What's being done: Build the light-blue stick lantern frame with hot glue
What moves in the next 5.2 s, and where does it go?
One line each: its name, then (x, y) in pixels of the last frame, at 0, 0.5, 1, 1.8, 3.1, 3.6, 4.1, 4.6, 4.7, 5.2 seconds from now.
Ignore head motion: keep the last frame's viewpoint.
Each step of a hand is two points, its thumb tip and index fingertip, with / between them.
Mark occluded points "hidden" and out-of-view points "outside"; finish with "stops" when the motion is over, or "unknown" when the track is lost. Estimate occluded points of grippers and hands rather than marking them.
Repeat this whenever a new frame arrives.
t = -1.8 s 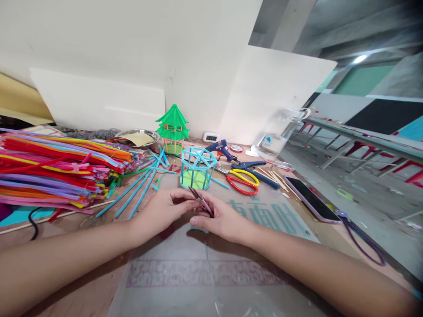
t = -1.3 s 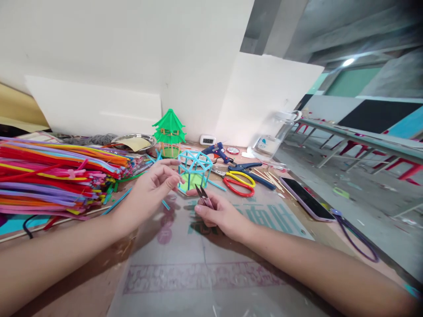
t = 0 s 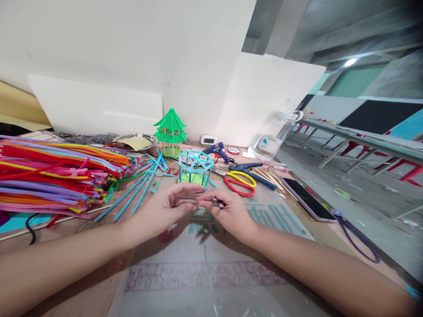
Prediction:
small pink-handled thread snips: (218, 203) (223, 197) (217, 216) (213, 218) (218, 210) (218, 210) (218, 211) (218, 204) (219, 203) (217, 224)
left hand: (199, 205)/(203, 190) (199, 207)/(203, 205) (197, 202)/(199, 208) (197, 207)/(197, 195) (195, 202)/(196, 186) (196, 204)/(197, 191) (198, 205)/(202, 210) (198, 208)/(205, 208) (199, 209)/(206, 208) (202, 209)/(206, 212)
right hand: (201, 202)/(196, 201) (204, 196)/(200, 198) (205, 208)/(194, 204) (198, 212)/(192, 209) (200, 208)/(192, 203) (201, 206)/(195, 210) (200, 208)/(194, 208) (201, 202)/(199, 205) (201, 200)/(198, 206) (202, 217)/(182, 201)

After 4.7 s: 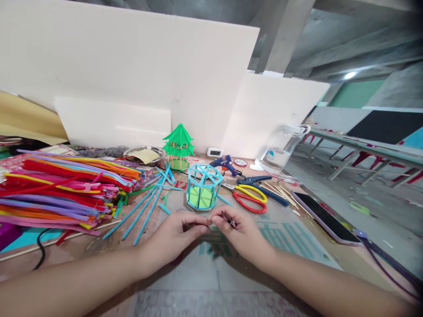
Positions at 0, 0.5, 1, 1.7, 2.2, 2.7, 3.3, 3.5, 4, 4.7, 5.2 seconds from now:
small pink-handled thread snips: (231, 222) (230, 246) (234, 226) (246, 179) (239, 188) hidden hidden hidden hidden hidden hidden
light-blue stick lantern frame with green base: (204, 188) (204, 188) (204, 188) (204, 188) (204, 188) (204, 187) (204, 196) (204, 196) (206, 207) stops
short light-blue stick: (225, 201) (225, 201) (225, 201) (225, 201) (225, 201) (225, 201) (227, 200) (226, 199) (215, 190) (214, 182) (213, 177)
left hand: (211, 228)/(218, 227) (216, 230)/(218, 231) (211, 227)/(207, 242) (180, 188)/(183, 190) (180, 193)/(182, 194) (191, 198)/(191, 192) (188, 198)/(184, 193) (189, 202)/(186, 199) (190, 205)/(197, 207) (183, 191)/(188, 190) (197, 186)/(192, 193)
right hand: (212, 218)/(209, 224) (213, 237)/(193, 219) (219, 223)/(216, 226) (255, 189)/(242, 186) (243, 189)/(238, 185) (241, 188)/(236, 184) (229, 204)/(232, 206) (235, 196)/(234, 199) (230, 184)/(228, 187) (226, 185)/(222, 190) (225, 184)/(224, 188)

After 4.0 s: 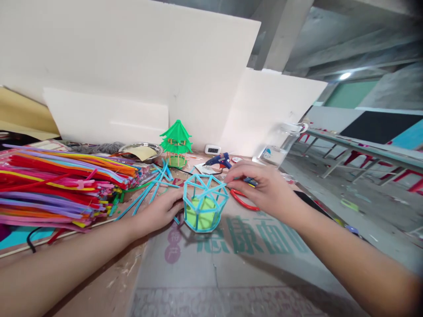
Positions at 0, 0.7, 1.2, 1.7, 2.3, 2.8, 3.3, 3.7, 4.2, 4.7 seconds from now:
short light-blue stick: (217, 188) (216, 178) (215, 173) (211, 177) (208, 186) (217, 186) (225, 187) (222, 188) (217, 186) (224, 187)
left hand: (188, 202)/(195, 205) (181, 188)/(186, 188) (196, 183)/(191, 191) (187, 177)/(182, 185) (192, 186)/(182, 203) (196, 195)/(185, 204) (196, 196)/(188, 204) (195, 196)/(186, 206) (194, 191)/(189, 205) (199, 196)/(187, 208)
right hand: (229, 182)/(227, 185) (225, 183)/(221, 187) (224, 182)/(223, 186) (227, 183)/(227, 188) (226, 184)/(226, 189) (227, 183)/(225, 188) (235, 185)/(229, 189) (229, 187)/(227, 192) (231, 187)/(228, 194) (231, 185)/(231, 194)

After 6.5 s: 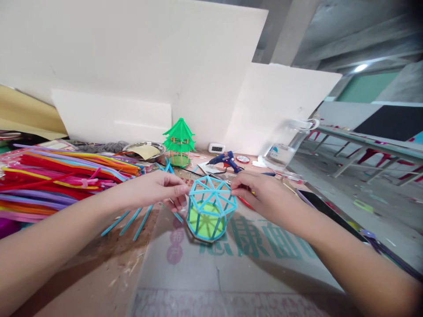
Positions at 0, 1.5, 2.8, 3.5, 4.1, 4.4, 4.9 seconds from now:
short light-blue stick: (211, 191) (215, 191) (212, 193) (215, 190) (214, 191) (212, 190) (186, 176)
left hand: (195, 189)/(188, 201) (186, 196)/(199, 197) (188, 195)/(195, 194) (187, 192)/(195, 193) (188, 191)/(196, 192) (192, 193)/(195, 193) (177, 183)/(177, 184)
right hand: (234, 189)/(232, 194) (238, 189)/(227, 190) (235, 192)/(227, 195) (241, 190)/(232, 192) (231, 193)/(229, 194) (231, 191)/(230, 193) (239, 169)/(241, 170)

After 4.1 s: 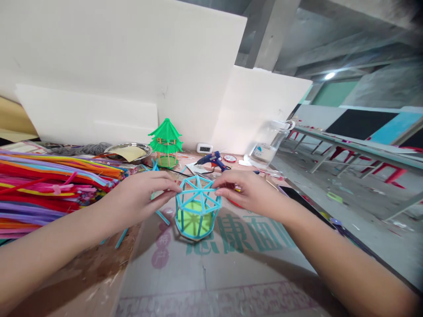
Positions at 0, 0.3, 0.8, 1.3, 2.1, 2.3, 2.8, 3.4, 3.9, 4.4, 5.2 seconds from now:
light-blue stick lantern frame with green base: (197, 208) (197, 208) (198, 208) (198, 208) (200, 205) (197, 205) (190, 200) (190, 201) (190, 201) (192, 204) (191, 210)
dark blue hot glue gun: (213, 159) (213, 159) (213, 159) (212, 158) (248, 172) (239, 169) (231, 155) (222, 175) (221, 176) (230, 178) (235, 202)
short light-blue stick: (199, 190) (197, 190) (172, 177) hidden hidden hidden hidden hidden hidden hidden hidden
left hand: (173, 192)/(181, 193) (177, 194)/(181, 193) (162, 185)/(163, 185) (172, 200)/(179, 197) (177, 206)/(182, 208) (174, 202)/(181, 202) (167, 194)/(177, 192) (166, 194)/(176, 192) (167, 194)/(176, 192) (167, 194)/(177, 193) (167, 198)/(179, 197)
right hand: (216, 192)/(214, 193) (215, 190)/(215, 192) (225, 168)/(227, 169) (213, 165)/(215, 161) (234, 188)/(232, 187) (232, 186)/(228, 187) (233, 174)/(225, 176) (225, 196)/(229, 189) (221, 199)/(231, 190) (230, 202)/(235, 195) (230, 228)/(236, 213)

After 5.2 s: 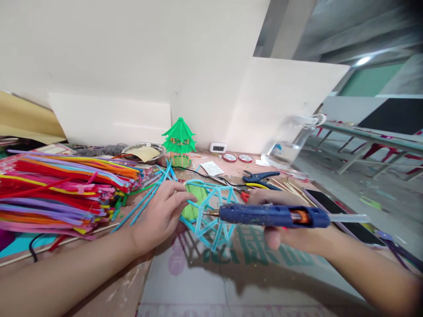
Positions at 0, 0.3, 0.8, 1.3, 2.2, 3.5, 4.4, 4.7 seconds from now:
light-blue stick lantern frame with green base: (208, 216) (208, 215) (208, 215) (207, 214) (208, 214) (207, 208) stops
dark blue hot glue gun: (271, 217) (270, 214) (269, 214) (269, 214) (268, 212) (270, 196) (254, 182) (254, 182)
right hand: (258, 243)/(262, 223) (249, 235)/(263, 223) (248, 235)/(263, 222) (250, 234)/(263, 223) (249, 232)/(260, 225) (270, 218)/(246, 209) (249, 179)/(241, 188) (247, 180)/(240, 190)

